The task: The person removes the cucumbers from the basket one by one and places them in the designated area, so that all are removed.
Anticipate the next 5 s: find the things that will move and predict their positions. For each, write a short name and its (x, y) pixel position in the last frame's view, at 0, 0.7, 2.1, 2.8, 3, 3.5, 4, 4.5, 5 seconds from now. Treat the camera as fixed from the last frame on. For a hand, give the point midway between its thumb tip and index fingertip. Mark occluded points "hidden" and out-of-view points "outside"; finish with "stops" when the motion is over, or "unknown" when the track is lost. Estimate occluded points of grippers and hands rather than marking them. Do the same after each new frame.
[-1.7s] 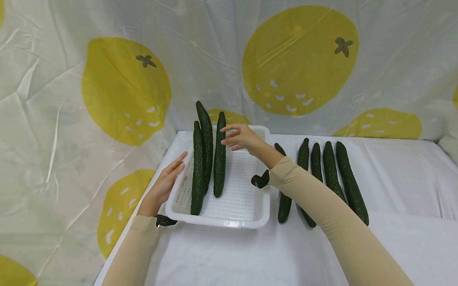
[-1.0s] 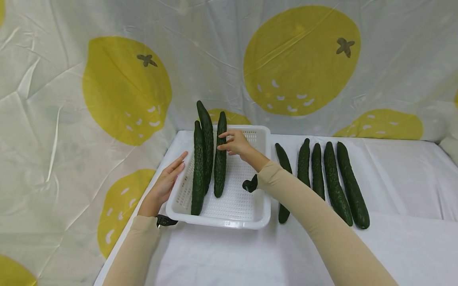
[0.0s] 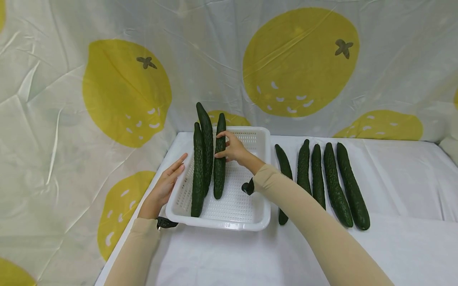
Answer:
dark green cucumber: (220, 156) (220, 156) (246, 150) (273, 157) (283, 158) (307, 161) (332, 165) (360, 173) (374, 181)
right hand: (211, 146) (211, 144) (241, 130) (269, 135) (279, 137) (302, 140) (327, 147) (353, 153) (365, 160)

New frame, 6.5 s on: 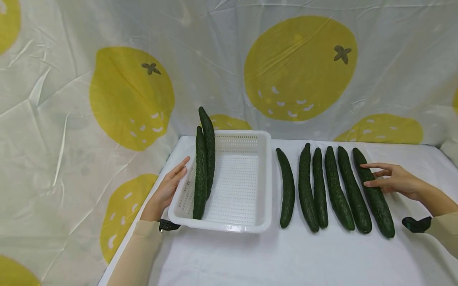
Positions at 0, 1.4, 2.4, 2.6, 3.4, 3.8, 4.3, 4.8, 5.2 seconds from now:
right hand: (359, 174) (345, 143) (278, 131) (263, 133) (226, 145) (213, 147) (204, 150) (199, 155) (195, 158)

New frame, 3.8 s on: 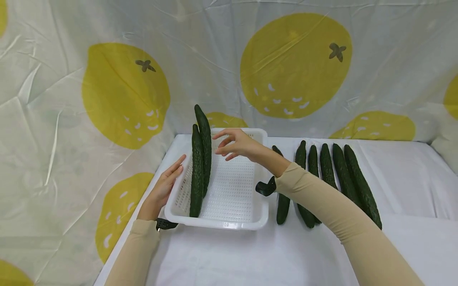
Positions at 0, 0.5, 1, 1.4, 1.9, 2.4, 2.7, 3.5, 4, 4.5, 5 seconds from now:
thick dark green cucumber: (198, 172) (198, 172) (198, 172) (198, 172) (198, 172) (197, 171) (198, 172) (200, 172) (203, 173) (204, 173) (206, 165)
right hand: (209, 146) (200, 149) (195, 153) (191, 157) (188, 159) (186, 160) (185, 161) (189, 162) (191, 164) (191, 164) (194, 154)

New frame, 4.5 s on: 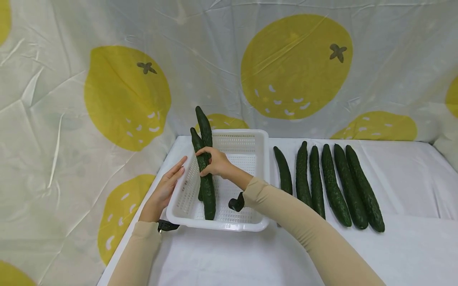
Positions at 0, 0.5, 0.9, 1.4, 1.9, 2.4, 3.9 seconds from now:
thick dark green cucumber: (205, 174) (208, 167) (216, 160) (229, 155) (243, 156) (260, 161) (311, 178)
right hand: (193, 165) (195, 155) (206, 146) (223, 138) (240, 136) (257, 140) (306, 157)

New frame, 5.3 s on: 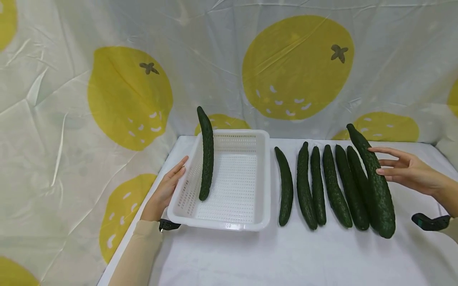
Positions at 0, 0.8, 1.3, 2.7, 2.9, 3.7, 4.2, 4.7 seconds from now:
thick dark green cucumber: (378, 180) (390, 188) (389, 191) stops
right hand: (370, 160) (380, 169) (379, 172) (373, 154) (358, 145) (285, 126) (240, 127) (213, 133)

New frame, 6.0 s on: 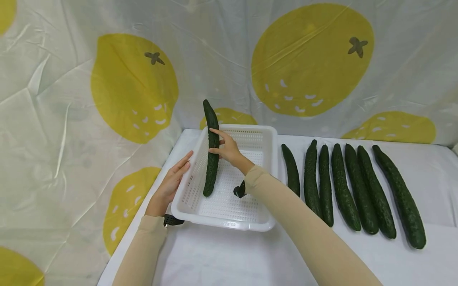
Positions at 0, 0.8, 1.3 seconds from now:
right hand: (204, 139) (207, 135) (211, 128)

